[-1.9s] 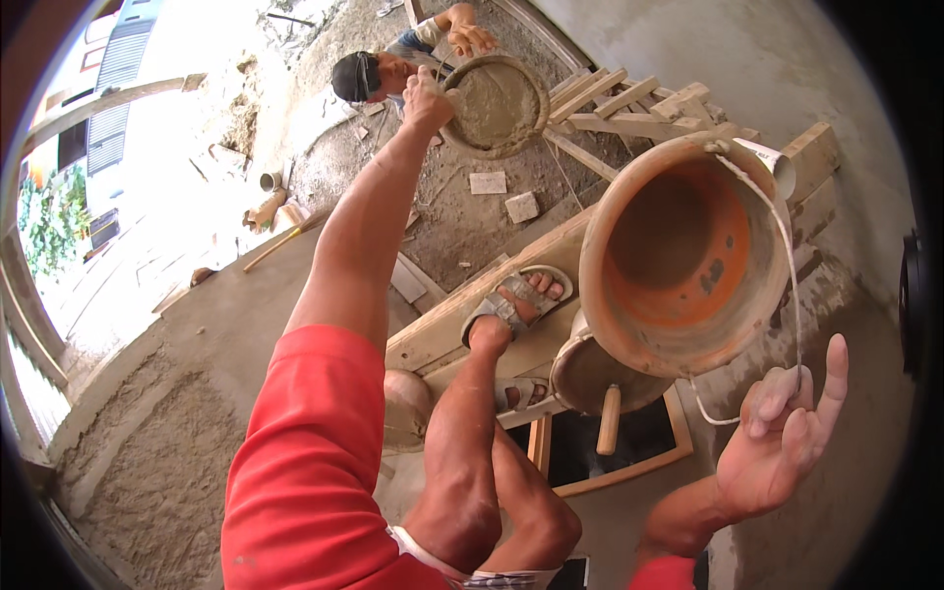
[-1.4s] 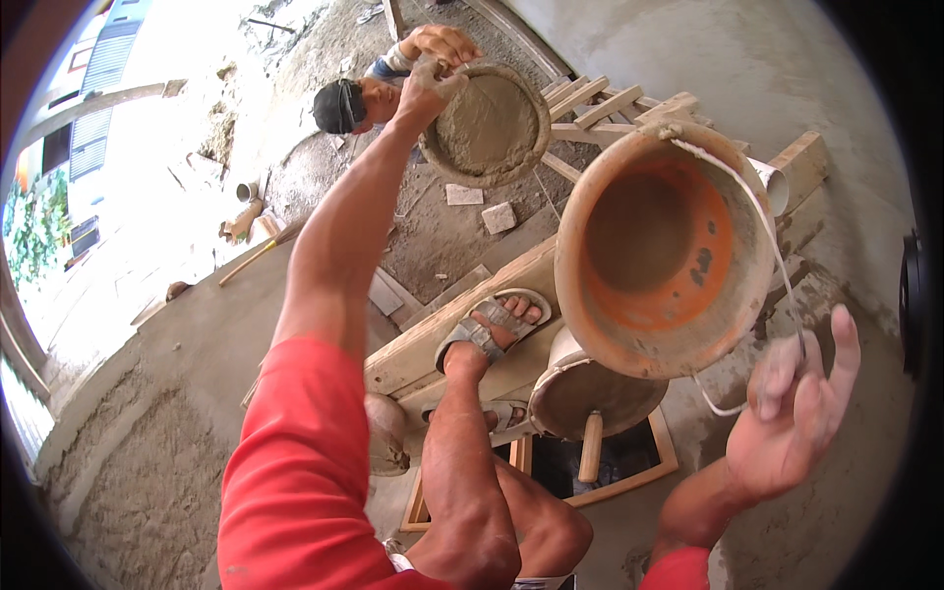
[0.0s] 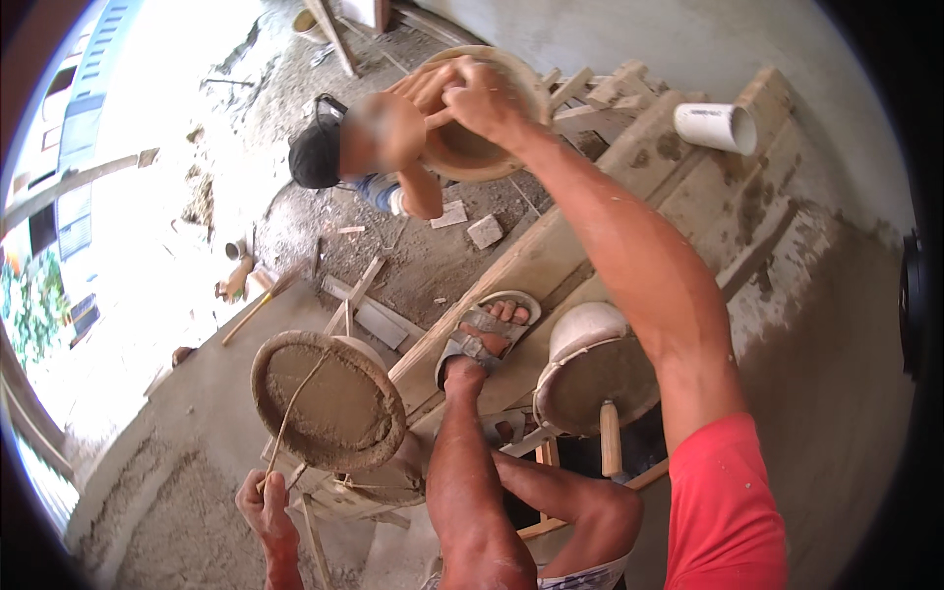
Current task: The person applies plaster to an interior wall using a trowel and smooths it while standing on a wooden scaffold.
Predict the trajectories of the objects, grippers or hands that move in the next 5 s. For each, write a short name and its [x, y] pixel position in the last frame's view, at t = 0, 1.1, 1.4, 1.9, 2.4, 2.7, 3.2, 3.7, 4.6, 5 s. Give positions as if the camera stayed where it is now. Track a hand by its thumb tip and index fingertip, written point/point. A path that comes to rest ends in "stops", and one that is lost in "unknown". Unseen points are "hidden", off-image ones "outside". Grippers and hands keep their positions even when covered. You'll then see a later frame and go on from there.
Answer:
orange bucket with wire handle: [475, 115] [222, 120] stops
gray bucket of mortar: [329, 401] [810, 524] hidden hidden [830, 243] [786, 107] [800, 151] [783, 138] stops
trowel with wooden handle: [609, 420] [609, 420] [609, 420] [609, 420] [609, 420] [609, 420] [609, 420] [607, 416] [739, 275] [731, 256]
left hand: [273, 473]/[278, 495] outside unknown
right hand: [456, 87]/[455, 78] [554, 587]/[549, 573] outside outside outside outside [570, 541]/[567, 530] [558, 425]/[580, 410] [715, 293]/[704, 292] [699, 259]/[702, 258]

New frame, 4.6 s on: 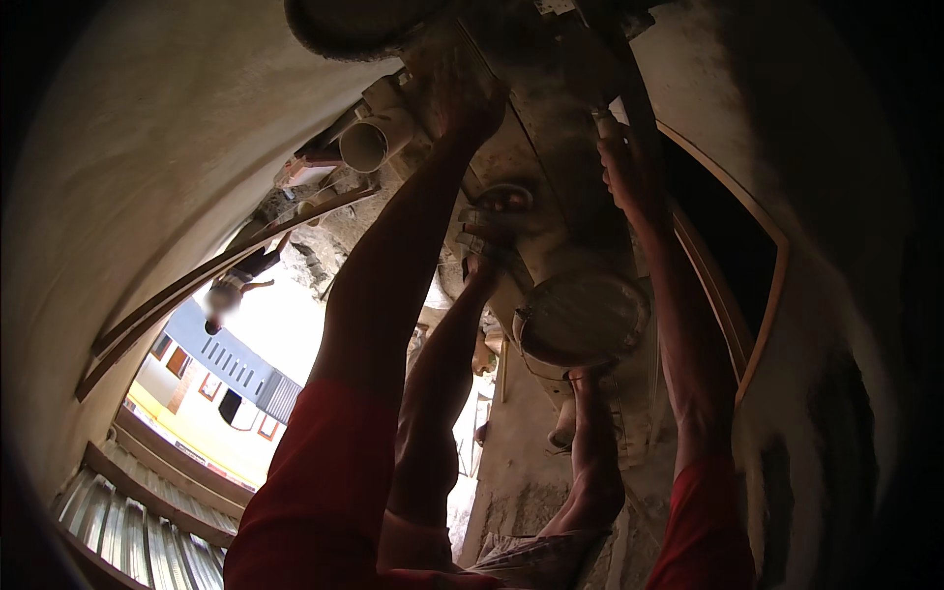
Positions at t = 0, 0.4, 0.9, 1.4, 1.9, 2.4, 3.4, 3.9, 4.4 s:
trowel with wooden handle: [597, 103] [580, 90] [577, 80] [544, 97] [572, 39] [560, 102] [603, 366] [595, 373] [591, 353]
left hand: [516, 83]/[474, 43] [541, 40]/outside [561, 43]/[512, 3] [564, 48]/[528, 5] [545, 14]/outside [540, 85]/[484, 37] [423, 498]/[410, 475] [456, 420]/[447, 410] [445, 399]/[440, 394]
right hand: [611, 145]/[617, 139] [573, 128]/[578, 117] [569, 121]/[575, 121] [549, 106]/[549, 106] [573, 63]/[574, 57] [587, 139]/[584, 136] [610, 384]/[611, 356] [617, 407]/[620, 370] [596, 374]/[599, 343]

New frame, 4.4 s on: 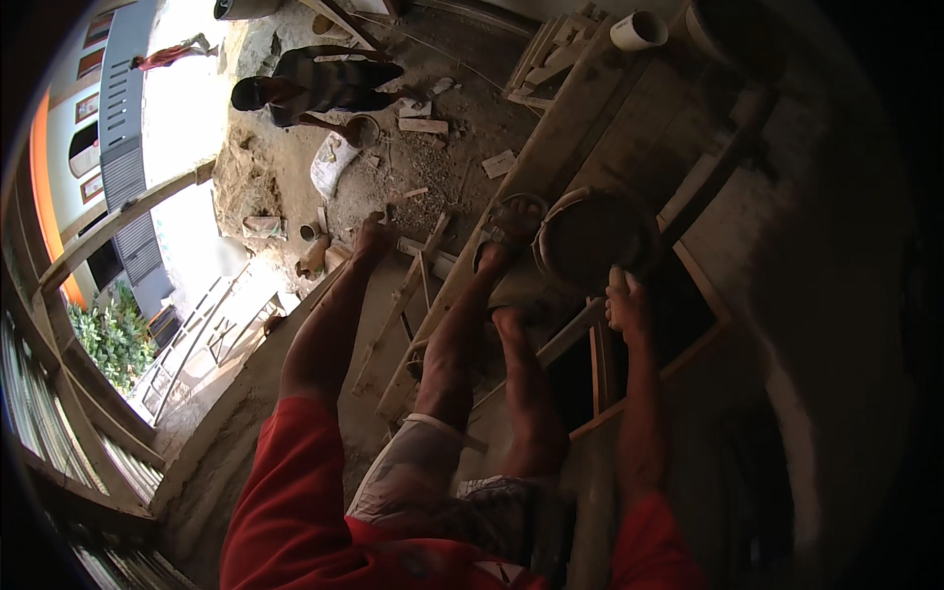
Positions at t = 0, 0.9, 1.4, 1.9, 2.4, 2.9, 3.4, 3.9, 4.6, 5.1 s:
orange bucket with wire handle: [363, 131] [363, 131] [426, 153] [420, 144] [585, 97] [736, 159] [737, 150] [721, 131] [708, 133] [708, 133]
trowel with wooden handle: [615, 265] [602, 263] [600, 265] [609, 266] [615, 290] [608, 321] [626, 317] [635, 261] [599, 276] [583, 273]
left hand: [386, 221]/[375, 216] [438, 162]/[429, 167] [410, 149]/[411, 152] [381, 152]/[379, 158] [519, 114]/[517, 113] [721, 131]/[724, 127] [747, 156]/[745, 144] [725, 136]/[732, 124] [579, 216]/[572, 210] [506, 353]/[504, 339]
right hand: [606, 285]/[611, 268] [594, 283]/[606, 270] [594, 286]/[608, 272] [594, 289]/[611, 272] [591, 327]/[612, 306] [572, 368]/[594, 349] [595, 361]/[618, 342] [621, 276]/[626, 269] [592, 290]/[590, 283] [570, 303]/[574, 288]

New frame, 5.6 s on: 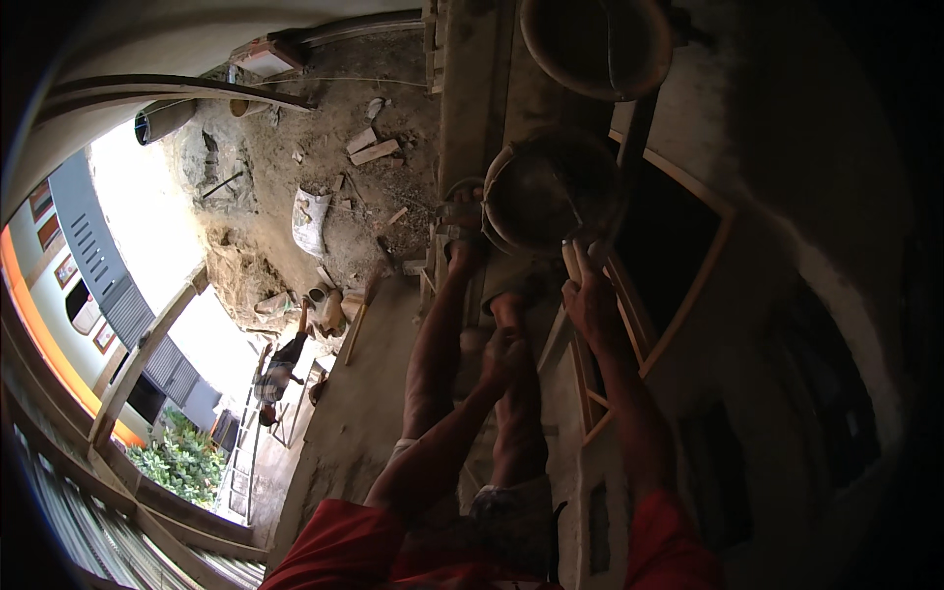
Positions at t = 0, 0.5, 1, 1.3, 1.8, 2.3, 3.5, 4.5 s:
trowel with wooden handle: [572, 224] [556, 228] [592, 212] [592, 229] [601, 191] [606, 196] [569, 244] [557, 246]
left hand: [521, 341]/[514, 329] [529, 338]/[527, 330] [535, 335]/[534, 332] [535, 326]/[533, 326] [537, 325]/[536, 322] [534, 327]/[534, 325] [538, 331]/[538, 326] [540, 322]/[540, 313]
right hand: [575, 278]/[582, 238] [566, 271]/[569, 237] [593, 250]/[598, 214] [613, 276]/[615, 240] [606, 235]/[616, 208] [619, 224]/[621, 209] [580, 278]/[574, 264] [572, 283]/[577, 253]

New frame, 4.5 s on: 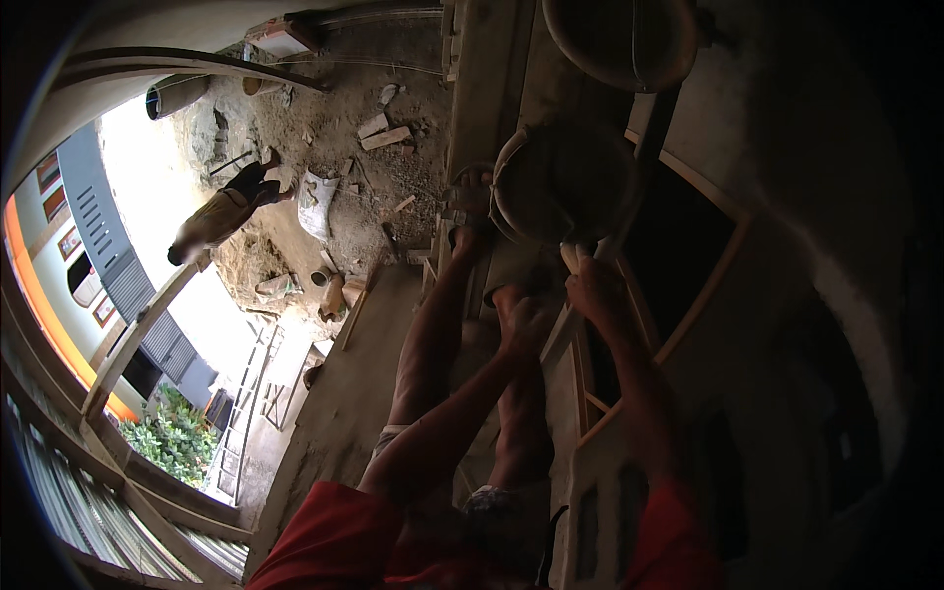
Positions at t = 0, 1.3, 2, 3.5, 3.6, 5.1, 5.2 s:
trowel with wooden handle: [566, 236] [656, 218] [572, 223] [587, 196] [647, 205] [650, 241] [661, 245]
left hand: [544, 315]/[543, 306] [549, 306]/[551, 303] [554, 308]/[556, 301] [556, 305]/[561, 300] [559, 308]/[563, 301] [575, 321]/[574, 308] [573, 321]/[574, 310]
right hand: [579, 276]/[586, 245] [642, 254]/[656, 228] [574, 252]/[570, 236] [586, 246]/[589, 238] [643, 243]/[641, 233] [667, 284]/[675, 269] [673, 287]/[684, 275]

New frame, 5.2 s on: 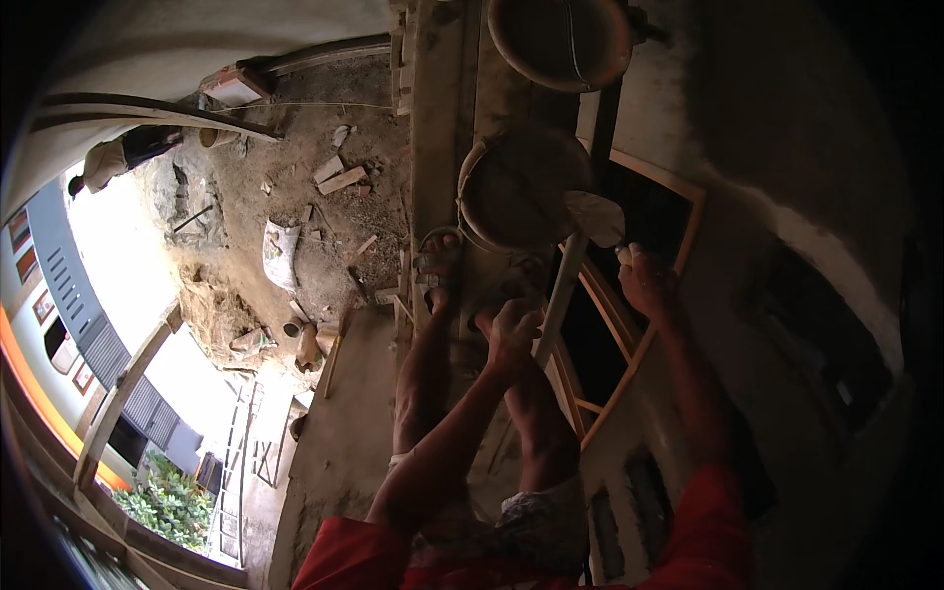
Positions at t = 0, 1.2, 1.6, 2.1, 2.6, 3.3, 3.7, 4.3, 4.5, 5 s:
trowel with wooden handle: [606, 232] [564, 257] [883, 435] hidden [750, 378] [552, 227] [580, 244] hidden hidden [781, 410]
left hand: [534, 314]/[534, 305] [521, 318]/[523, 309] [530, 333]/[528, 317] [392, 333]/[387, 310] [517, 388]/[516, 373] [535, 403]/[537, 386] [525, 392]/[530, 381] [544, 405]/[544, 375] [521, 401]/[521, 372] [540, 422]/[543, 406]
right hand: [625, 267]/[634, 254] [582, 291]/[593, 266] [833, 500]/[868, 462] unknown

